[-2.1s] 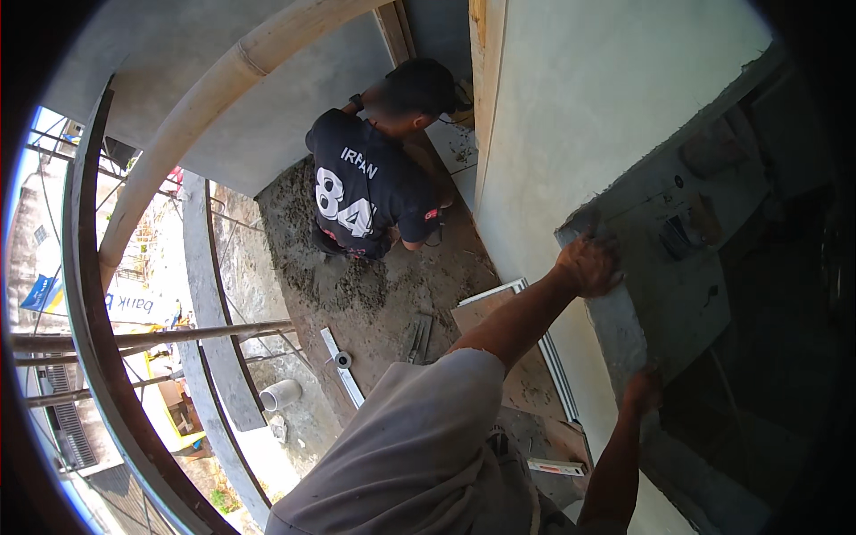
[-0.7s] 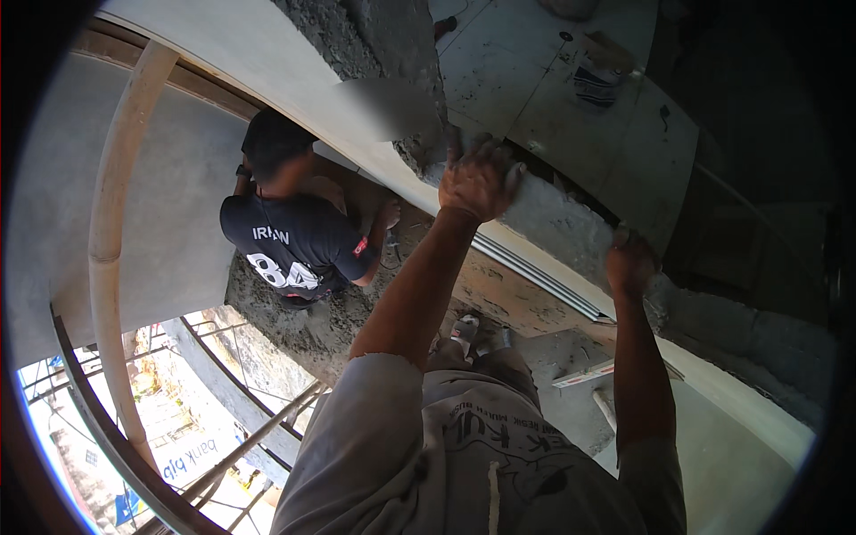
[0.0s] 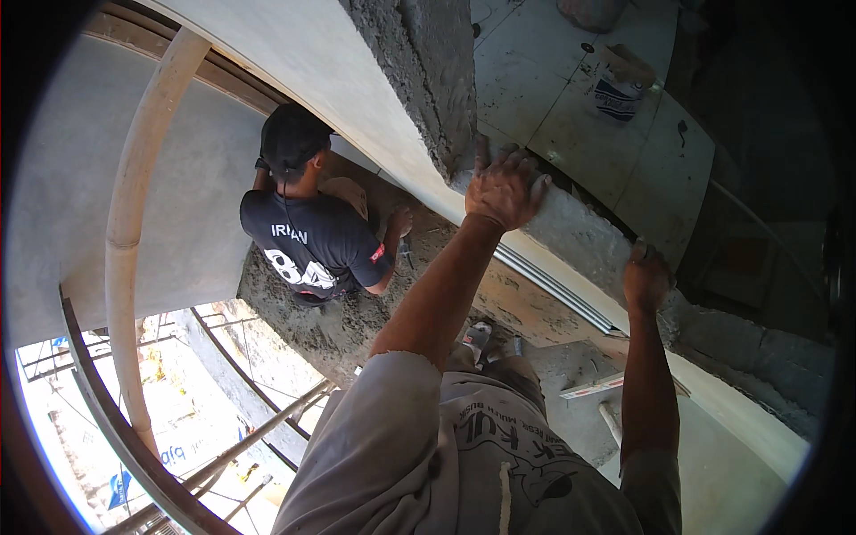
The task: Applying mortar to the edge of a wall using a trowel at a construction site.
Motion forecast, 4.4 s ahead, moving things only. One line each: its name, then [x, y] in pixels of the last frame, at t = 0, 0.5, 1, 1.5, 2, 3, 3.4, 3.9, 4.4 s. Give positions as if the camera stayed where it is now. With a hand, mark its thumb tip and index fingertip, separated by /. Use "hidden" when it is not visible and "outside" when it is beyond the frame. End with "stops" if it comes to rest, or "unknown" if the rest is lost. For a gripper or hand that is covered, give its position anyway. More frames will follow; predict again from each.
left hand: [544, 180]/[531, 159] [544, 180]/[531, 162] [546, 179]/[532, 160] [545, 180]/[532, 158] [549, 180]/[539, 158] [551, 183]/[542, 157] [550, 184]/[542, 159] [556, 182]/[544, 161] [518, 167]/[506, 152]
right hand: [638, 244]/[645, 249] [639, 244]/[646, 250] [642, 241]/[647, 249] [641, 240]/[646, 250] [642, 245]/[648, 250] [640, 245]/[648, 248] [640, 244]/[648, 250] [646, 248]/[653, 247] [622, 232]/[628, 235]

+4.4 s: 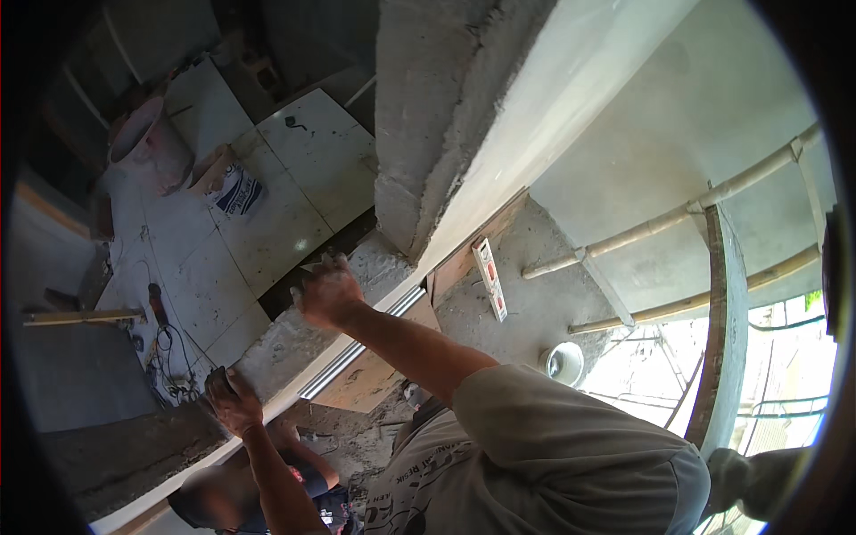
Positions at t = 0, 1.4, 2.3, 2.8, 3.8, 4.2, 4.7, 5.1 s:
left hand: [229, 373]/[221, 372] [230, 374]/[222, 374] [240, 357]/[226, 356] stops
right hand: [297, 293]/[309, 278] [299, 293]/[307, 274] [319, 261]/[332, 249] [315, 275]/[325, 258] [319, 263]/[328, 248] stops

